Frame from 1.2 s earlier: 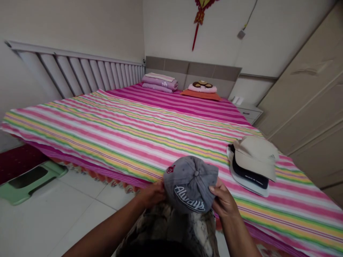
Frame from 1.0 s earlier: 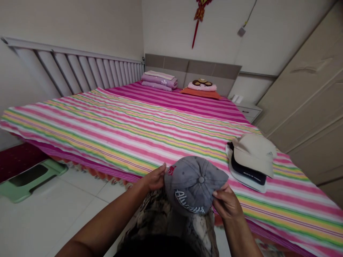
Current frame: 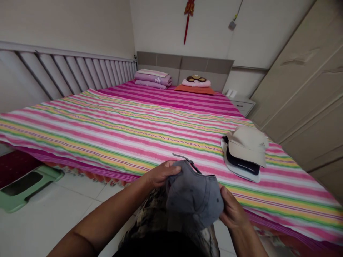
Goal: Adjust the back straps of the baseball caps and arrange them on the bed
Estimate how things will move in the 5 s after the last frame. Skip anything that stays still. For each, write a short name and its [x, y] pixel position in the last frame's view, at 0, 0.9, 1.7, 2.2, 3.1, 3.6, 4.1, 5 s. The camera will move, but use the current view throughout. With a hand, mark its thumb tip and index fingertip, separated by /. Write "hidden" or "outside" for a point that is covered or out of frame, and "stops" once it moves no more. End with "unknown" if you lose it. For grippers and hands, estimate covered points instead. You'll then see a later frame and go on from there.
grey "Always" baseball cap: [194, 194] [185, 206] [190, 211] [187, 211] [189, 210] [186, 211] [189, 206] [186, 171]
left hand: [181, 171]/[187, 173] [193, 185]/[191, 185] [195, 186]/[196, 191] [193, 185]/[195, 190] [193, 188]/[192, 191] [194, 185]/[191, 190] [191, 183]/[189, 188] [171, 136]/[173, 136]
right hand: [221, 188]/[207, 186] [199, 185]/[192, 177] [204, 181]/[201, 189] [200, 190]/[193, 181] [201, 182]/[198, 184] [200, 188]/[193, 179] [200, 183]/[198, 187] [219, 153]/[217, 155]

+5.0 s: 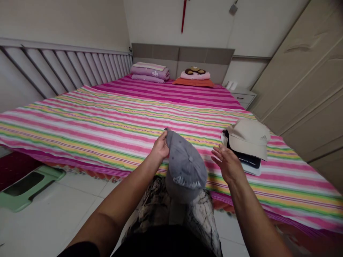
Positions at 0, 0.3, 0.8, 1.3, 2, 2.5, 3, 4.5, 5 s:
grey "Always" baseball cap: [185, 167] [177, 168] [201, 149] [252, 131] [249, 139] [245, 140] [248, 140] [131, 130] [131, 132]
stack of beige, black and white caps: [247, 143] [247, 143] [247, 143] [247, 143] [247, 143] [247, 143] [251, 155] [129, 149] [131, 152]
left hand: [169, 132]/[172, 132] [167, 150]/[168, 148] [168, 159]/[170, 158] [170, 164]/[171, 162] [170, 164]/[171, 162] [174, 163]/[173, 162] [230, 143]/[227, 146] [121, 136]/[122, 133] [125, 139]/[123, 135]
right hand: [220, 148]/[217, 150] [191, 187]/[193, 192] [222, 158]/[220, 156] [270, 135]/[269, 135] [263, 155]/[269, 157] [255, 150]/[257, 149] unknown

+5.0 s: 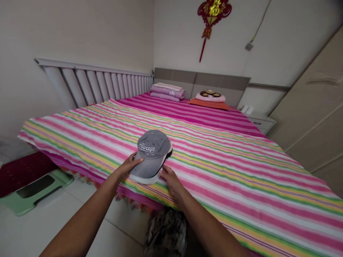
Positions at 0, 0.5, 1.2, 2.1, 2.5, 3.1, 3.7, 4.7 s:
grey "Always" baseball cap: [151, 151] [153, 155] [153, 154] [153, 154] [153, 154] [153, 154] [153, 154] [215, 222]
stack of beige, black and white caps: [152, 177] [157, 180] [160, 180] stops
left hand: [144, 158]/[140, 152] [146, 162]/[142, 156] [138, 189]/[132, 179] [204, 175]/[200, 200] [194, 177]/[190, 201] [146, 183]/[146, 186] [141, 176]/[139, 179] outside/[192, 237]

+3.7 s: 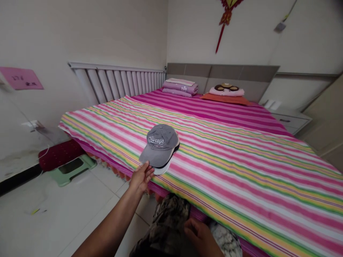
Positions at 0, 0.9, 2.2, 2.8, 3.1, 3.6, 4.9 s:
grey "Always" baseball cap: [160, 144] [213, 207] [222, 233] outside outside outside outside
left hand: [149, 162]/[147, 164] [184, 233]/[190, 217] [200, 187]/[201, 187] [214, 213]/[213, 216] [222, 224]/[219, 222] [219, 225]/[217, 220] [214, 218]/[213, 212]

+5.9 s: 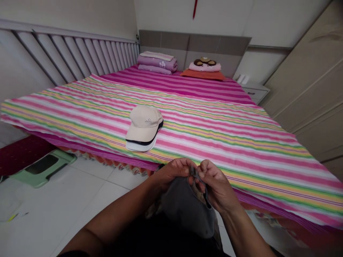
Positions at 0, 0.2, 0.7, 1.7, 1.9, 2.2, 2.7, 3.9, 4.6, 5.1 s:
left hand: [190, 171]/[195, 169] [189, 171]/[193, 168] [190, 172]/[192, 170] [198, 167]/[188, 173] [193, 165]/[183, 170] [189, 169]/[182, 169] [189, 172]/[183, 172] [191, 172]/[192, 179] [189, 179]/[193, 183] [188, 181]/[194, 184]
right hand: [198, 171]/[203, 171] [198, 170]/[198, 171] [196, 173]/[197, 178] [194, 175]/[193, 168] [194, 176]/[195, 170] [196, 178]/[195, 171] [195, 181]/[194, 174] [197, 178]/[194, 171] [197, 180]/[195, 173] [201, 184]/[195, 175]

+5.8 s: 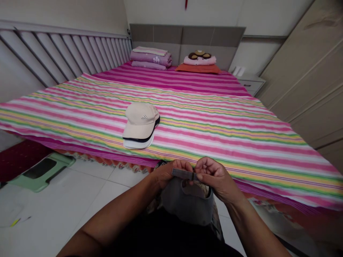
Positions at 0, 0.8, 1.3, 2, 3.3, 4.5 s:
left hand: [191, 173]/[192, 173] [193, 179]/[195, 176] [194, 181]/[198, 173] [198, 182]/[198, 177] [194, 175]/[192, 174] [191, 170]/[188, 173]
right hand: [196, 175]/[197, 169] [197, 169]/[195, 172] [203, 169]/[201, 173] [201, 176]/[206, 172] [198, 174]/[200, 180] [190, 177]/[190, 173]

